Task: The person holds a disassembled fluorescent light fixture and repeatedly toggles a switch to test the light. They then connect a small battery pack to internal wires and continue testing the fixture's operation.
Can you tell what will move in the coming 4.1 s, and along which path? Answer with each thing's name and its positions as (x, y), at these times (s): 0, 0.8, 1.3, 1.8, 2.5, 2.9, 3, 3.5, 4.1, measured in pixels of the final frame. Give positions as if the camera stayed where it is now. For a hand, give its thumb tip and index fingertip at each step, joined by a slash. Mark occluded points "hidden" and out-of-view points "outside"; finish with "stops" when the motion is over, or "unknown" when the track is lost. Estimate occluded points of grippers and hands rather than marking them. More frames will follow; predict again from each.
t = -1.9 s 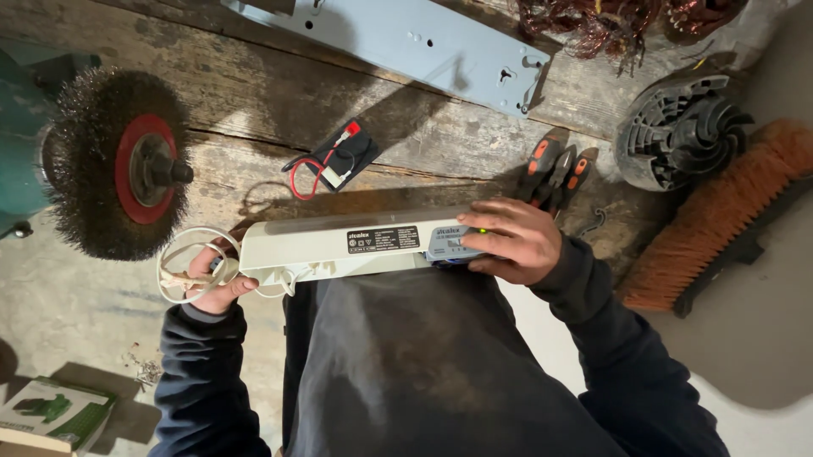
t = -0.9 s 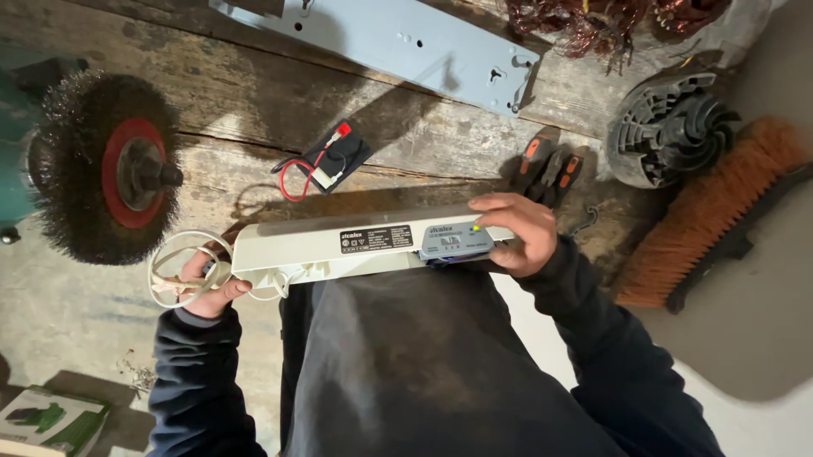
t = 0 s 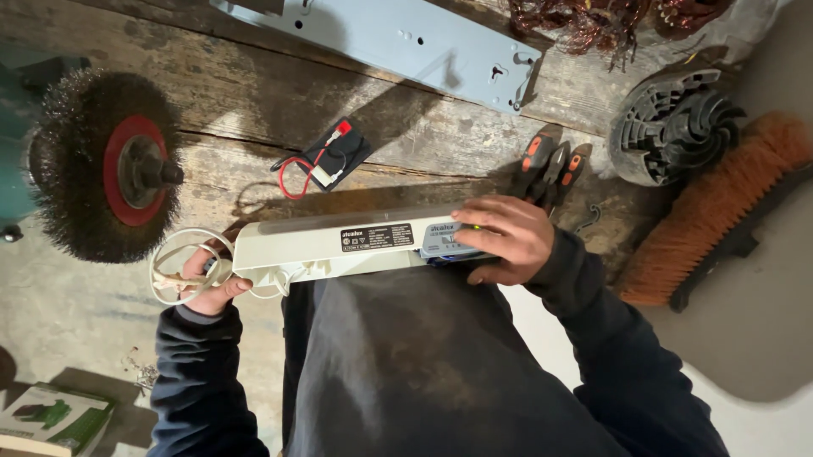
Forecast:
right hand: (466, 280)/(463, 229) (477, 263)/(473, 219) (479, 261)/(476, 222) (478, 262)/(476, 221) (473, 269)/(475, 229) stops

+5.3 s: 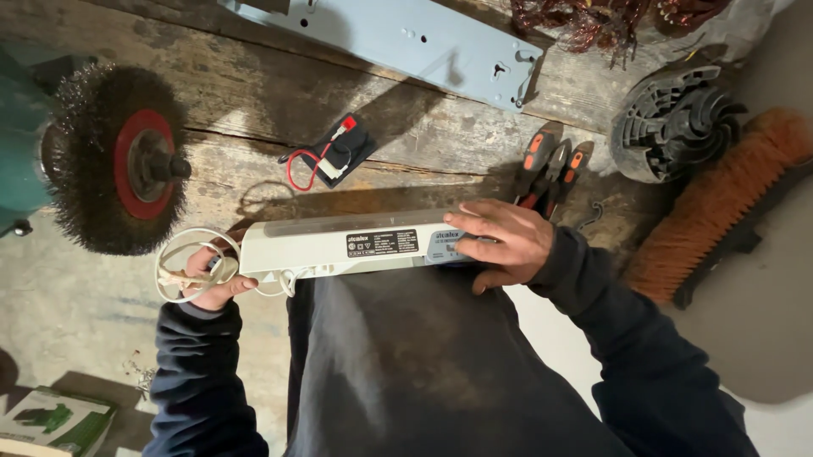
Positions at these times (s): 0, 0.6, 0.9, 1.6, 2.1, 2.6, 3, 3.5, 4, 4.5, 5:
right hand: (474, 295)/(461, 242) (479, 264)/(480, 225) (480, 265)/(478, 227) (478, 265)/(479, 227) (476, 250)/(480, 224) (471, 258)/(477, 227) (482, 263)/(475, 221) (470, 247)/(475, 220) (474, 257)/(474, 216) (471, 252)/(472, 217) (471, 247)/(471, 218)

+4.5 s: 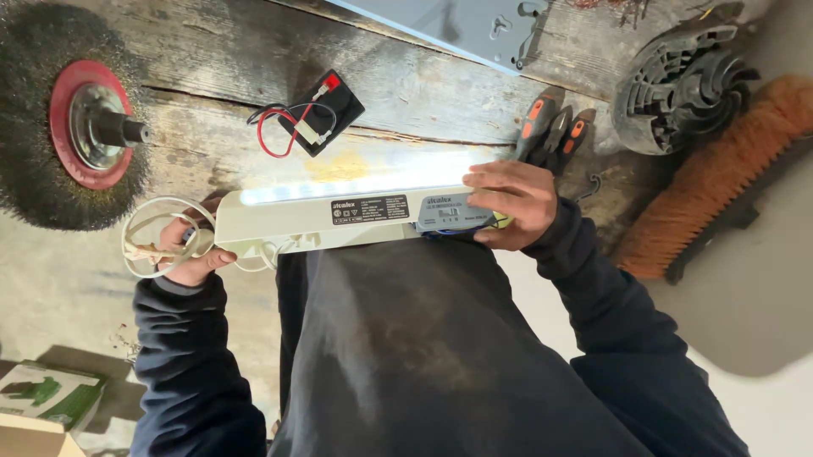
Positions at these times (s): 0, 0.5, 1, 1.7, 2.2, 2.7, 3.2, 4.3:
left hand: (233, 259)/(221, 202) (233, 257)/(222, 202) (232, 256)/(218, 201) (231, 256)/(220, 198) (231, 252)/(217, 192) (220, 233)/(210, 199) (210, 223)/(202, 200) (217, 223)/(204, 194)
right hand: (472, 231)/(475, 194) (472, 226)/(474, 195) (481, 226)/(475, 194) (474, 223)/(473, 191) (474, 222)/(473, 188) (480, 192)/(470, 156) (449, 212)/(455, 200) (444, 202)/(441, 195)

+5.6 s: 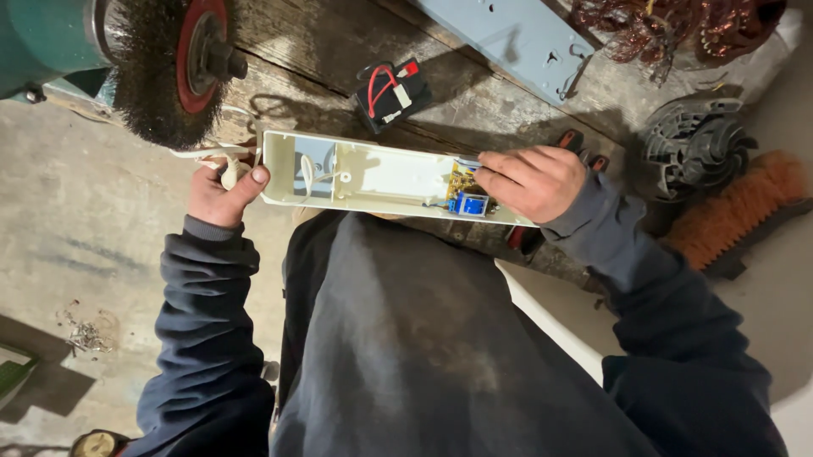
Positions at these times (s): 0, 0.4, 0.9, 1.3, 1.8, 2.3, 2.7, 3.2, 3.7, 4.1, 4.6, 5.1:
left hand: (262, 173)/(258, 151) (260, 174)/(255, 150) (261, 175)/(256, 156) (265, 176)/(259, 154) (266, 179)/(259, 154) (266, 179)/(260, 155) (266, 181)/(259, 157) (262, 199)/(245, 164) (263, 197)/(247, 160) stops
right hand: (496, 181)/(480, 172) (488, 181)/(491, 170) (493, 180)/(481, 166) (491, 180)/(480, 166) (484, 182)/(481, 170) (488, 178)/(480, 165) (492, 181)/(487, 163) (533, 191)/(533, 160) (527, 196)/(521, 167) (537, 195)/(519, 167) (536, 197)/(516, 169) (529, 200)/(517, 168)

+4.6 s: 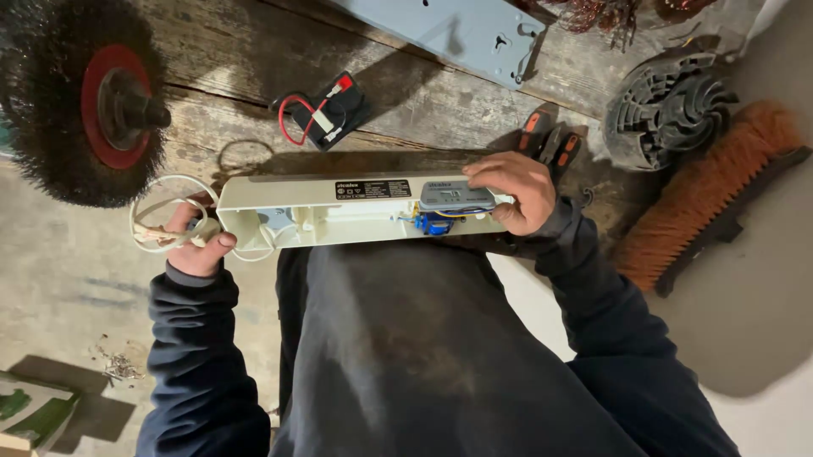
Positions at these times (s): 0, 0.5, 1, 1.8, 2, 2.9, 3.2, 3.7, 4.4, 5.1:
right hand: (491, 214)/(474, 180) (484, 217)/(474, 179) (478, 218)/(475, 178) (474, 219)/(474, 175) (476, 221)/(476, 177) (487, 214)/(481, 174) (493, 217)/(487, 171) (502, 218)/(487, 170) (503, 225)/(485, 171) (493, 220)/(483, 171)

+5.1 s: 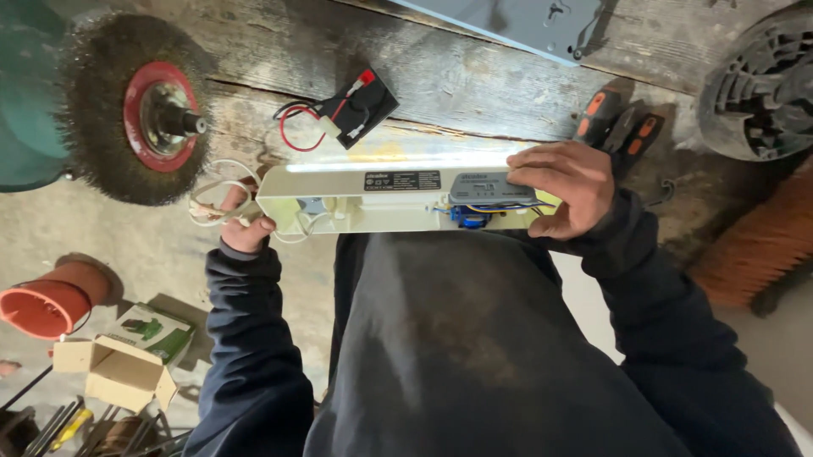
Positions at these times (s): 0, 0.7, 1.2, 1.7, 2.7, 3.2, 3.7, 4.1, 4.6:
left hand: (268, 226)/(259, 184) (264, 222)/(259, 178) (263, 221)/(261, 172) (263, 222)/(260, 180) (261, 219)/(257, 176) (261, 220)/(257, 176) (258, 218)/(254, 172) (254, 209)/(250, 166) (265, 230)/(245, 220)
right hand: (520, 231)/(516, 171) (518, 228)/(518, 169) (519, 229)/(518, 169) (517, 225)/(517, 168) (519, 225)/(516, 167) (522, 224)/(516, 167) (520, 221)/(515, 165) (539, 203)/(522, 155) (530, 188)/(522, 151)

